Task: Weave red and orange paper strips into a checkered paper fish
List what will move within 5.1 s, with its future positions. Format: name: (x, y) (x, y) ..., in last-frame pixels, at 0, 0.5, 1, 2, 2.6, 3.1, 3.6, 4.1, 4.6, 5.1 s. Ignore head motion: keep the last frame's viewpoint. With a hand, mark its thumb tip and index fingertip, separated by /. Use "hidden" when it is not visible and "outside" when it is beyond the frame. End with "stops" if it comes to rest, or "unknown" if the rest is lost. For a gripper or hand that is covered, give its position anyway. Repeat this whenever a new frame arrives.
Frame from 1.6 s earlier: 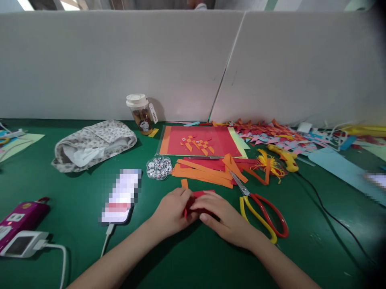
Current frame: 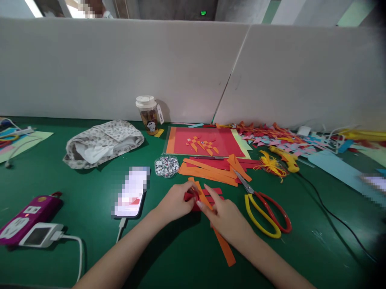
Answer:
red and orange woven paper piece: (200, 201) (199, 200) (198, 199) (204, 198) (204, 198) (206, 196) (217, 208) (210, 205) stops
long orange paper strip: (215, 222) (216, 221) (210, 217) (212, 221) (212, 221) (215, 216) (229, 194) (213, 186) (211, 186) (210, 187)
left hand: (192, 199)/(200, 195) (194, 198)/(200, 194) (195, 197)/(200, 193) (194, 200)/(205, 200) (197, 209)/(199, 206) (199, 204)/(198, 206) (205, 194)/(204, 187) (206, 198)/(201, 193) (195, 192)/(196, 187) (200, 213)/(200, 196)
right hand: (200, 200)/(204, 186) (213, 211)/(201, 205) (208, 221)/(197, 200) (216, 216)/(206, 207) (216, 211)/(205, 206) (219, 209)/(206, 201) (221, 198)/(215, 198) (216, 208)/(214, 191) (220, 199)/(219, 194) (219, 196)/(212, 186)

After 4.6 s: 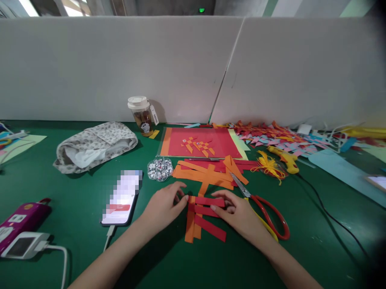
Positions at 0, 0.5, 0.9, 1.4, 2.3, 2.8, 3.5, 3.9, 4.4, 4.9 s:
long orange paper strip: (203, 191) (202, 192) (202, 190) (203, 192) (203, 190) (199, 189) (204, 199) (197, 189) (197, 178) (203, 221)
left hand: (187, 197)/(188, 191) (192, 220)/(193, 201) (198, 229)/(199, 200) (195, 221)/(200, 199) (197, 219)/(203, 207) (198, 219)/(202, 206) (199, 216)/(201, 206) (199, 216)/(201, 202) (199, 216)/(200, 199) (200, 215)/(200, 195)
right hand: (213, 204)/(213, 198) (212, 200)/(206, 190) (205, 208)/(200, 192) (206, 223)/(205, 200) (216, 208)/(221, 206) (215, 195)/(219, 195) (213, 195)/(219, 200) (207, 207)/(197, 200) (200, 183)/(203, 164) (201, 188)/(198, 189)

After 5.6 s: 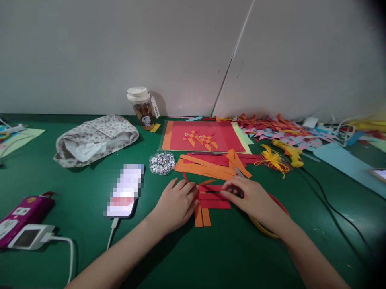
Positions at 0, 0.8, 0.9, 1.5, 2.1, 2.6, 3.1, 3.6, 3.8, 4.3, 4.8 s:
long orange paper strip: (206, 212) (207, 199) (206, 202) (201, 180) (203, 176) (203, 184) (206, 204) (205, 204) (206, 204) (205, 205) (206, 209)
left hand: (198, 201)/(200, 189) (202, 211)/(200, 189) (202, 211)/(200, 189) (203, 210)/(204, 183) (200, 213)/(199, 176) (194, 203)/(200, 177) (194, 202)/(200, 178) (205, 212)/(203, 176) (207, 219)/(208, 181) (181, 176)/(180, 161) (194, 208)/(215, 188)
right hand: (222, 190)/(224, 192) (225, 199)/(223, 203) (222, 199)/(225, 203) (216, 220)/(212, 208) (205, 237)/(196, 198) (203, 222)/(196, 198) (211, 190)/(206, 195) (208, 201)/(203, 196) (218, 189)/(215, 183) (207, 204)/(202, 194) (250, 174)/(238, 163)

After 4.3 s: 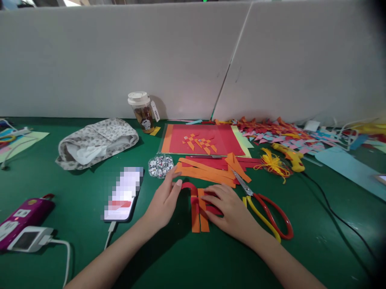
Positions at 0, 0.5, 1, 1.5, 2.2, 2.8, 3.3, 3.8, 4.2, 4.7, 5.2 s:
red and orange woven paper piece: (200, 205) (208, 203) (207, 205) (209, 206) (207, 204) (206, 207) (205, 209) (209, 213) (210, 220) (205, 196) (208, 206)
long orange paper strip: (203, 210) (203, 215) (203, 215) (204, 219) (204, 220) (208, 228) (208, 229) (214, 229) (219, 230) (205, 198) (210, 210)
left hand: (178, 180)/(178, 165) (191, 213)/(212, 192) (198, 202)/(205, 181) (200, 207)/(212, 191) (201, 206)/(207, 195) (201, 209)/(205, 195) (200, 203)/(202, 193) (201, 205)/(203, 193) (209, 219)/(207, 206) (202, 197)/(199, 191) (206, 206)/(205, 205)
right hand: (205, 209)/(200, 199) (247, 179)/(236, 168) (237, 180)/(229, 173) (227, 183)/(225, 182) (211, 198)/(215, 190) (208, 202)/(209, 189) (210, 194)/(208, 190) (212, 191)/(212, 185) (210, 197)/(208, 187) (218, 191)/(220, 177) (211, 199)/(212, 194)

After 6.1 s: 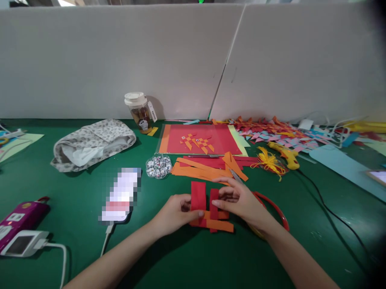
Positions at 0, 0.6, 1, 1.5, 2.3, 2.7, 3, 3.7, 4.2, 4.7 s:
red and orange woven paper piece: (206, 213) (202, 210) (194, 200) (194, 207) (201, 207) (204, 205) (205, 221) (202, 215) stops
long orange paper strip: (211, 215) (211, 219) (207, 203) (205, 199) (206, 193) (212, 191) (207, 204) (198, 196) (194, 196) (190, 195)
left hand: (206, 214)/(209, 208) (208, 225)/(207, 205) (203, 202)/(198, 200) (198, 196)/(196, 200) (200, 198)/(195, 200) (198, 195)/(198, 196) (204, 216)/(201, 211) (200, 206)/(197, 208) (203, 206)/(201, 209) (202, 206)/(196, 209)
right hand: (214, 202)/(213, 183) (207, 200)/(210, 188) (208, 201)/(208, 183) (213, 195)/(214, 180) (207, 198)/(212, 180) (212, 193)/(217, 179) (208, 207)/(206, 187) stops

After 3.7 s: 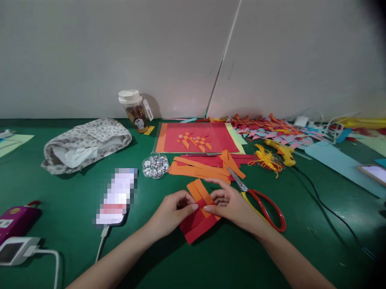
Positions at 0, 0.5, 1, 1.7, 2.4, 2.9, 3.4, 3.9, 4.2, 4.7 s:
red and orange woven paper piece: (200, 214) (197, 215) (198, 215) (202, 229) (203, 230) (203, 231) (200, 232) (198, 231) (198, 218) (205, 210)
long orange paper strip: (196, 196) (191, 196) (188, 195) (189, 215) (190, 216) (191, 217) (190, 217) (190, 217) (188, 208) (189, 210)
left hand: (198, 206)/(195, 208) (201, 206)/(199, 208) (199, 206)/(194, 209) (199, 207)/(196, 204) (199, 208)/(189, 200) (198, 209)/(188, 199) (199, 209)/(188, 200) (197, 209)/(188, 199) (193, 197)/(184, 194) (195, 199)/(194, 198)
right hand: (205, 209)/(204, 182) (204, 209)/(203, 185) (205, 207)/(205, 183) (206, 222)/(200, 201) (206, 226)/(202, 207) (205, 224)/(204, 209) (205, 225)/(201, 209) (206, 228)/(203, 213) (204, 218)/(202, 200) (207, 200)/(209, 190)

